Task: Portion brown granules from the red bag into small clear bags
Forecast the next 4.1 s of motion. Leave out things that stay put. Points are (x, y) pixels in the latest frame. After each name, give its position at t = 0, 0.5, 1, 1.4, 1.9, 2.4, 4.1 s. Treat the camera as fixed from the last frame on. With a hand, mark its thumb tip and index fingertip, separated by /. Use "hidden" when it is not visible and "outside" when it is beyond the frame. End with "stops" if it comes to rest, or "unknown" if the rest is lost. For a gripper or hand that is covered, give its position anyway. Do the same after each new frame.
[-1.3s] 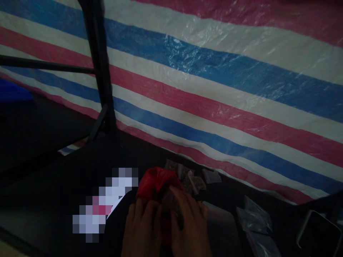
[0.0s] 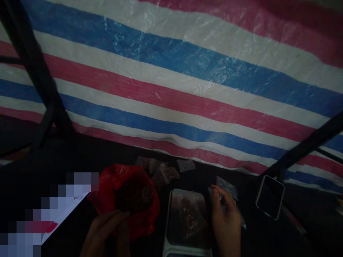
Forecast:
small clear zip bag: (190, 216) (190, 216) (187, 208) (140, 230) (131, 235) (124, 232) (179, 181)
left hand: (125, 220)/(129, 213) (107, 241)/(111, 234) (124, 242)/(132, 236) (127, 223)/(134, 209) (117, 226)/(128, 212) (111, 224)/(125, 214) unknown
right hand: (213, 190)/(210, 188) (207, 194)/(203, 189) (186, 199)/(191, 185) (140, 232)/(148, 203) (134, 221)/(138, 226) (121, 222)/(120, 220) (199, 186)/(197, 176)

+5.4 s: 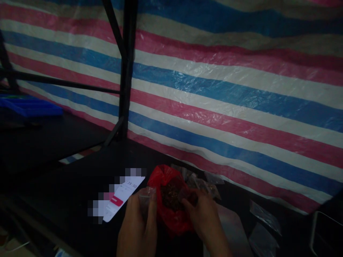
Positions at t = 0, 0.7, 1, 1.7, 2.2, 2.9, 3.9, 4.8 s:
red plastic bag of brown granules: (169, 196) (168, 196) (170, 197) (172, 207) (172, 207) (172, 207) (173, 211) (178, 214)
small clear zip bag: (146, 200) (154, 192) (152, 191) (156, 195) (162, 205) (148, 196) (151, 198) (154, 205)
small clear plastic scoop cup: (186, 196) (172, 193) (173, 193) (177, 195) (174, 201) (180, 197) (178, 201) (179, 206)
left hand: (153, 195)/(151, 192) (165, 186)/(156, 181) (165, 182)/(155, 178) (159, 195)/(159, 180) (163, 204)/(166, 189) (156, 192)/(154, 184) (167, 193)/(159, 183) (164, 212)/(160, 189)
right hand: (185, 199)/(184, 193) (183, 196)/(171, 186) unknown

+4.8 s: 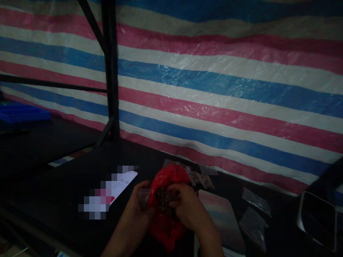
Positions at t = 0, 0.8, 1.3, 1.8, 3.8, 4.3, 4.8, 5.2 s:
red plastic bag of brown granules: (168, 203) (167, 202) (168, 203) (168, 203) hidden (166, 195) stops
small clear plastic scoop cup: (170, 197) (172, 189) (160, 192) (154, 190) (171, 194) (168, 191) (157, 185) (155, 187)
left hand: (154, 203)/(151, 183) (157, 187)/(150, 180) (157, 198)/(156, 184) (157, 194)/(154, 180) unknown
right hand: (176, 206)/(166, 192) (173, 195)/(167, 181) (164, 201)/(149, 190) (163, 197)/(149, 185) (174, 203)/(164, 193) (172, 197)/(166, 186) (167, 194)/(156, 181) (164, 195)/(147, 186)

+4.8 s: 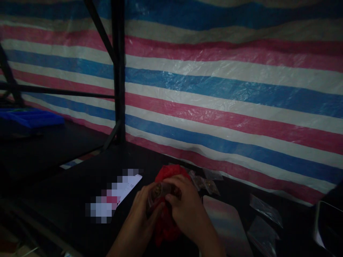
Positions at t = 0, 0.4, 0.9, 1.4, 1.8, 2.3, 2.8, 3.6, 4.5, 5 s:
red plastic bag of brown granules: (169, 202) (169, 202) (170, 200) (168, 197) (167, 198) (168, 194) stops
small clear zip bag: (152, 202) (150, 202) (152, 201) (144, 194) (145, 195) (149, 198) (149, 202) (140, 187) (185, 194) (175, 194)
small clear plastic scoop cup: (162, 190) (159, 192) (176, 195) (172, 191) (171, 192) (168, 188) (154, 195) hidden hidden hidden
left hand: (162, 199)/(161, 186) (162, 197)/(160, 185) (162, 200)/(158, 195) (157, 196)/(153, 192) (157, 195)/(154, 191) (160, 194)/(158, 188) (164, 199)/(158, 189) (151, 190)/(140, 175) (178, 182)/(176, 178) (177, 180)/(171, 183)
right hand: (171, 199)/(160, 186) (169, 200)/(152, 191) (185, 204)/(175, 193) (185, 201)/(176, 186) (177, 200)/(169, 188) (172, 196)/(164, 182) (164, 202)/(149, 193) (155, 199)/(152, 189) (193, 177)/(192, 167) (179, 178)/(178, 167)

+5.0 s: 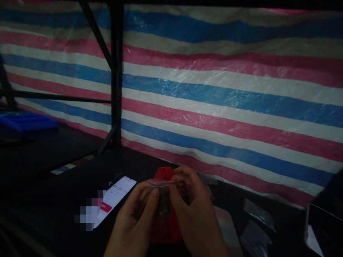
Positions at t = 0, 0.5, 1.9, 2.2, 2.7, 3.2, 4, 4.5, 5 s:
red plastic bag of brown granules: (165, 208) (165, 208) (169, 200) (167, 201) (169, 203) (161, 196) (155, 200) stops
small clear zip bag: (163, 198) (154, 197) (195, 183) (220, 227) (220, 227) (220, 227) (218, 229) (208, 202) (173, 199)
left hand: (167, 185)/(163, 188) (159, 184)/(161, 186) (166, 207)/(166, 190) (160, 197)/(158, 190) (162, 216)/(155, 209) (142, 198)/(138, 194) unknown
right hand: (170, 183)/(170, 172) (161, 182)/(163, 170) (202, 178)/(204, 176) (225, 203)/(221, 194) (202, 191)/(198, 190) (183, 193)/(179, 184) (226, 212)/(222, 206) (213, 205)/(207, 208) (174, 204)/(167, 205)

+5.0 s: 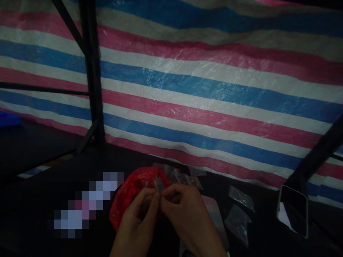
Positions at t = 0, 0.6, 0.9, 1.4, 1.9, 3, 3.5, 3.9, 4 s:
small clear zip bag: (157, 194) (152, 196) (156, 195) (159, 196) (144, 193) (145, 197) (155, 204) (204, 208) (210, 208)
left hand: (166, 193)/(161, 202) (147, 186)/(146, 202) (126, 186)/(124, 193) (129, 186)/(128, 191) (151, 191)/(150, 178) (147, 188)/(152, 188) (153, 192)/(156, 189) (140, 184)/(143, 179) (139, 186)/(143, 182)
right hand: (160, 199)/(153, 200) (148, 210)/(152, 179) (163, 203)/(157, 187) (163, 202)/(160, 189) (139, 208)/(145, 189) (152, 181)/(149, 184) (167, 184)/(162, 187) unknown

